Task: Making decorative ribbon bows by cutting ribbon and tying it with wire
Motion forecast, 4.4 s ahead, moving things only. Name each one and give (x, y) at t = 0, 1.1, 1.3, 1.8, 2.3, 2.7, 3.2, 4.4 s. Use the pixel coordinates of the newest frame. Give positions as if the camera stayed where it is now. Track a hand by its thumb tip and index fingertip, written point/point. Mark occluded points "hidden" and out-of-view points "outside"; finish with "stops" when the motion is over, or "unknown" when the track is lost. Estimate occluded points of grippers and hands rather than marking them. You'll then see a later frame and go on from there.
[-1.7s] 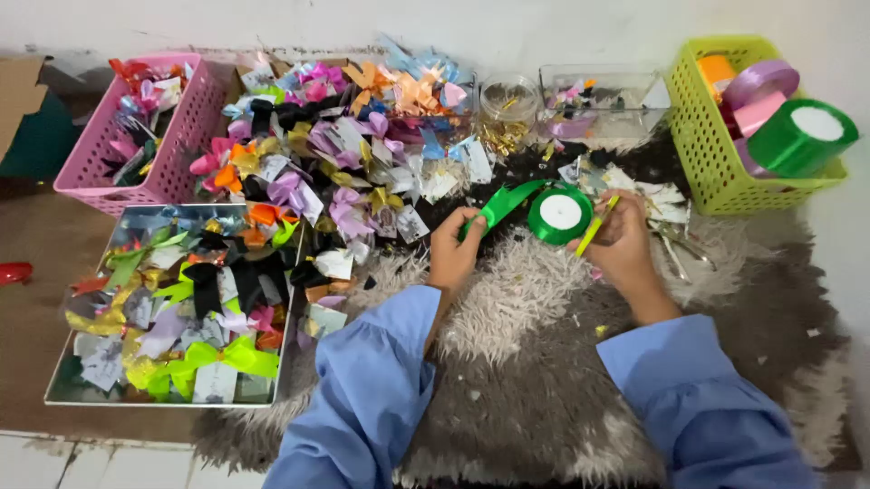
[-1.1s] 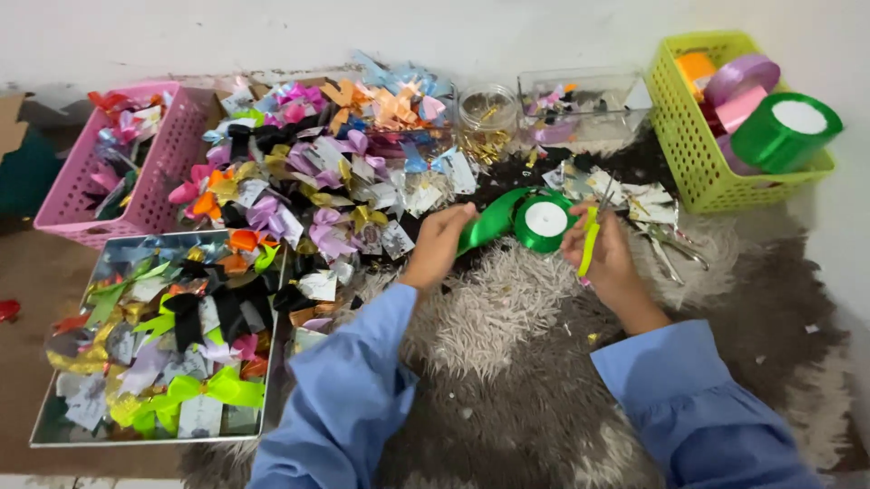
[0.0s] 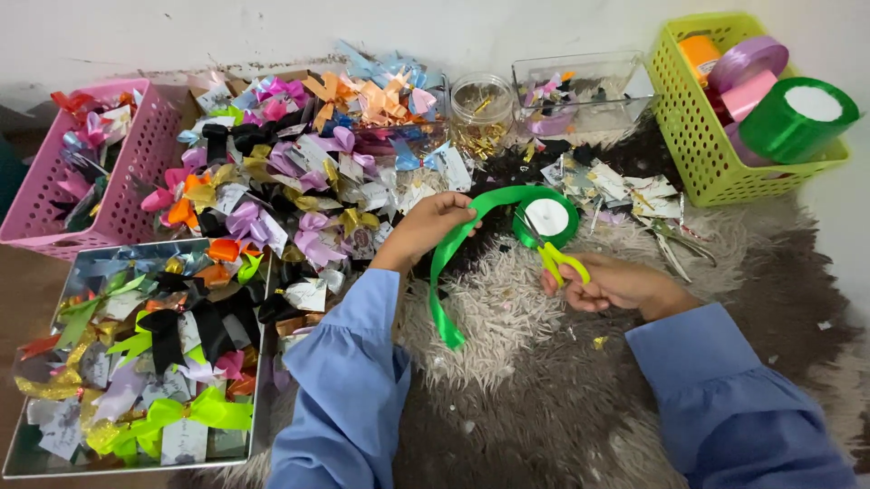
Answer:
yellow-handled scissors: (549, 253) (547, 233) stops
green ribbon strip: (443, 258) (465, 260) stops
left hand: (478, 213)/(480, 209) (503, 230)/(499, 223) (503, 238)/(502, 225) (504, 226)/(505, 226) (508, 229)/(511, 222) (509, 229)/(511, 222) (507, 229)/(510, 223) (504, 223)/(505, 221)
right hand: (555, 265)/(550, 284) (557, 257)/(580, 232) (554, 258)/(578, 235) (556, 251)/(580, 234) (553, 252)/(577, 235) (555, 251)/(580, 234) (554, 251)/(577, 235) (561, 253)/(579, 242)

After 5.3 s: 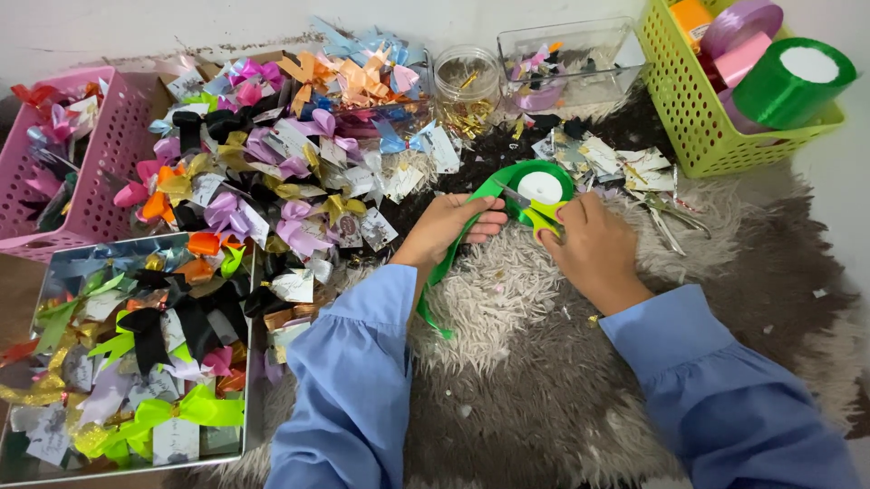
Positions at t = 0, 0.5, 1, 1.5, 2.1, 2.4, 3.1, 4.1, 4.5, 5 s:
yellow-handled scissors: (534, 211) (537, 210) (534, 209) (536, 211) (577, 182) (566, 186) (548, 186) (567, 195) stops
green ribbon strip: (449, 249) (451, 250) (451, 252) (449, 255) (428, 220) (433, 192) (445, 191) (479, 186) (497, 184) (506, 189)
left hand: (494, 198)/(502, 203) (497, 202)/(505, 206) (501, 206)/(506, 212) (499, 207)/(506, 211) (441, 151)/(455, 143) (424, 133)/(430, 119) (432, 139)/(432, 131) (402, 126)/(427, 110) (470, 159)/(456, 121) (498, 194)/(484, 152)
right hand: (547, 231)/(565, 221) (550, 229)/(566, 223) (549, 230)/(565, 220) (550, 228)/(567, 222) (575, 209)/(587, 206) (567, 218)/(580, 208) (556, 215)/(547, 207) (508, 258)/(498, 242) (535, 221)/(528, 209) (531, 199)/(529, 199)

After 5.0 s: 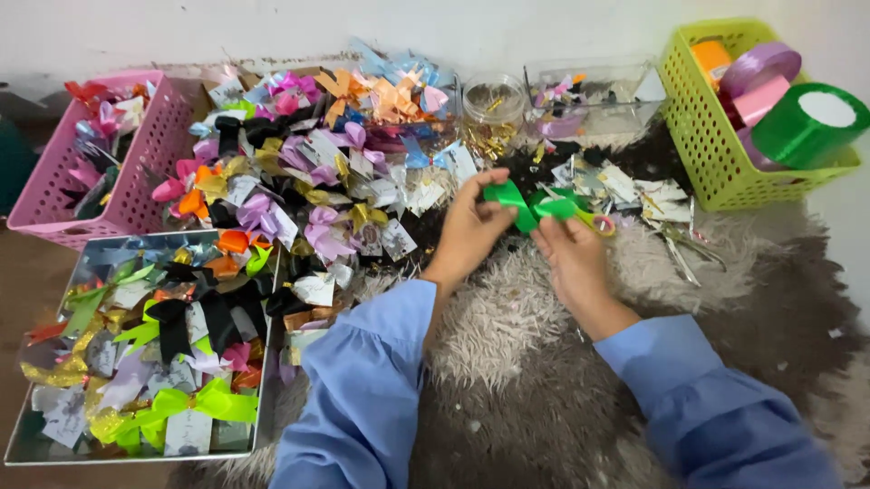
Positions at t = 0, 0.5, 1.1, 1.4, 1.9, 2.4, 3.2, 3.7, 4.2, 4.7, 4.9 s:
green ribbon strip: (523, 208) (542, 199) (516, 209) (508, 208) (516, 224) (508, 211) (522, 233) stops
left hand: (516, 212)/(505, 170) (541, 222)/(512, 189) (526, 215)/(522, 194) (513, 215)/(511, 176) (524, 230)/(515, 197) (505, 212)/(498, 201) (525, 238)/(523, 216) stops
right hand: (547, 219)/(545, 218) (549, 223)/(556, 215) (525, 240)/(523, 227) (548, 224)/(552, 208) (536, 232)/(542, 226) (549, 223)/(551, 222) (531, 232)/(536, 223) stops

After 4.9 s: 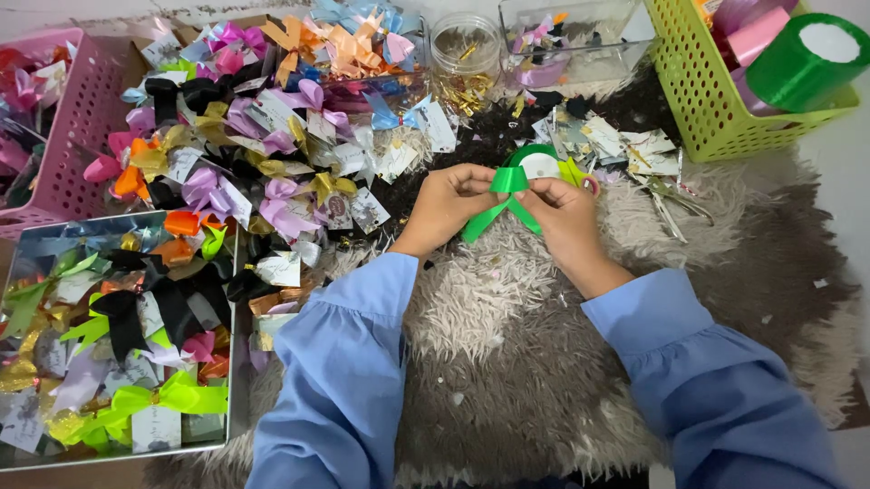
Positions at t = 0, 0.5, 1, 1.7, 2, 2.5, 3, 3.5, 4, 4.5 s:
yellow-handled scissors: (572, 173) (568, 178) (569, 177) (526, 192) (524, 193) (525, 196) (523, 195) (518, 194) (518, 197) (537, 211)
green ribbon strip: (506, 192) (463, 156) (459, 153) (445, 147) (447, 147) (451, 150) (449, 149) (442, 143) (438, 143) (427, 146)
left hand: (509, 198)/(503, 179) (467, 154)/(456, 148) (459, 149)/(448, 140) (440, 143)/(427, 134) (441, 142)/(429, 134) (446, 141)/(434, 131) (445, 141)/(433, 133) (439, 143)/(427, 134) (436, 139)/(421, 131) (430, 141)/(417, 126)
right hand: (519, 193)/(519, 187) (580, 177)/(594, 176) (566, 197)/(584, 195) (528, 212)/(528, 216) (522, 213)/(526, 217) (524, 217)/(526, 217) (526, 216)/(526, 217) (531, 215)/(534, 218) (528, 218)/(534, 225) (552, 228)/(546, 235)

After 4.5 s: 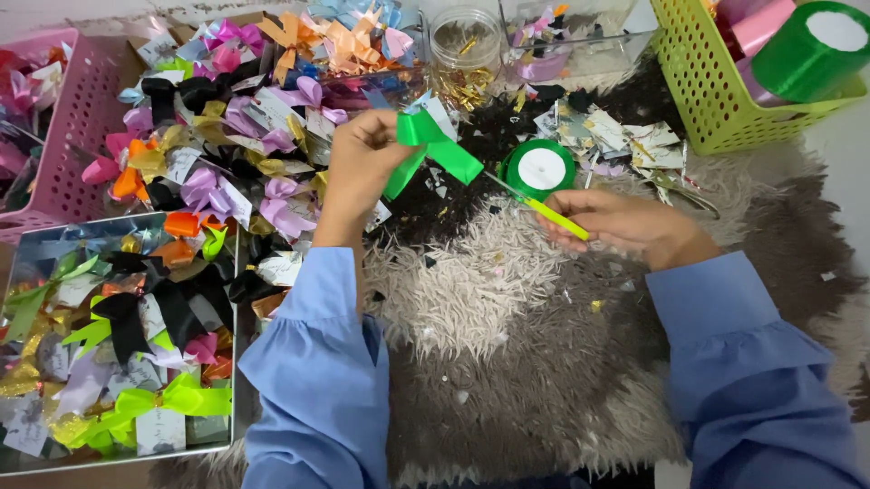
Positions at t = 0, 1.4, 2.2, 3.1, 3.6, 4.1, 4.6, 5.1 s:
yellow-handled scissors: (538, 208) (531, 229) (533, 228) (477, 227) (483, 229) (489, 222) stops
green ribbon strip: (427, 144) (447, 171) (438, 153) (406, 116) (422, 123) (427, 127) stops
left hand: (430, 139)/(416, 124) (450, 168)/(444, 151) (438, 154)/(430, 139) (399, 116)/(390, 118) (418, 120)/(413, 130) (422, 130)/(419, 140) (432, 132)/(427, 140) (430, 131)/(423, 138)
right hand: (554, 225)/(548, 232) (551, 241)/(551, 249) (547, 245)/(548, 248) (486, 254)/(488, 253) (490, 253)/(481, 250) (489, 248)/(488, 248) stops

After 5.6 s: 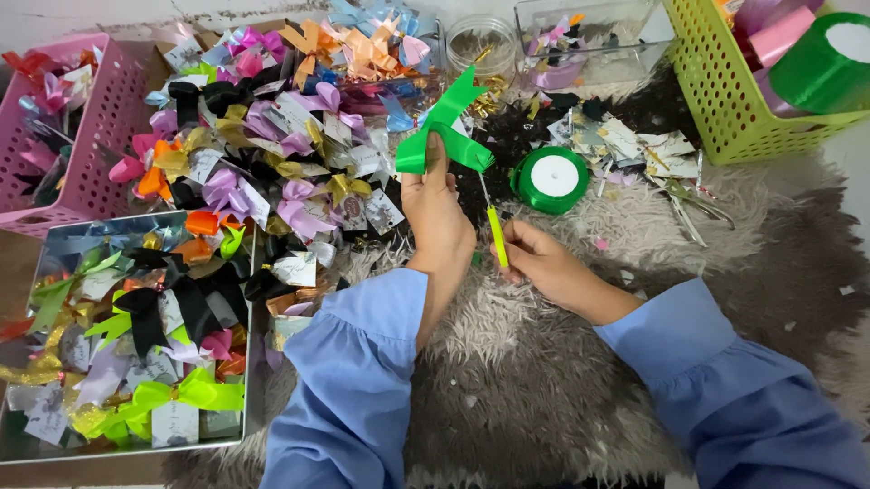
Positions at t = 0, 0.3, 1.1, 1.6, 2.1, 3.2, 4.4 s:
green ribbon strip: (438, 129) (426, 122) (437, 115) (454, 123) (456, 125) (453, 122) (467, 132)
left hand: (434, 133)/(432, 145) (425, 125)/(418, 127) (427, 116)/(414, 104) (447, 121)/(436, 107) (451, 125)/(442, 108) (448, 123)/(431, 104) (466, 131)/(454, 111)
right hand: (498, 245)/(499, 252) (493, 257)/(495, 258) (501, 251)/(504, 253) (502, 256)/(504, 248) (503, 253)/(508, 250) (506, 255)/(513, 218) (502, 251)/(500, 250)

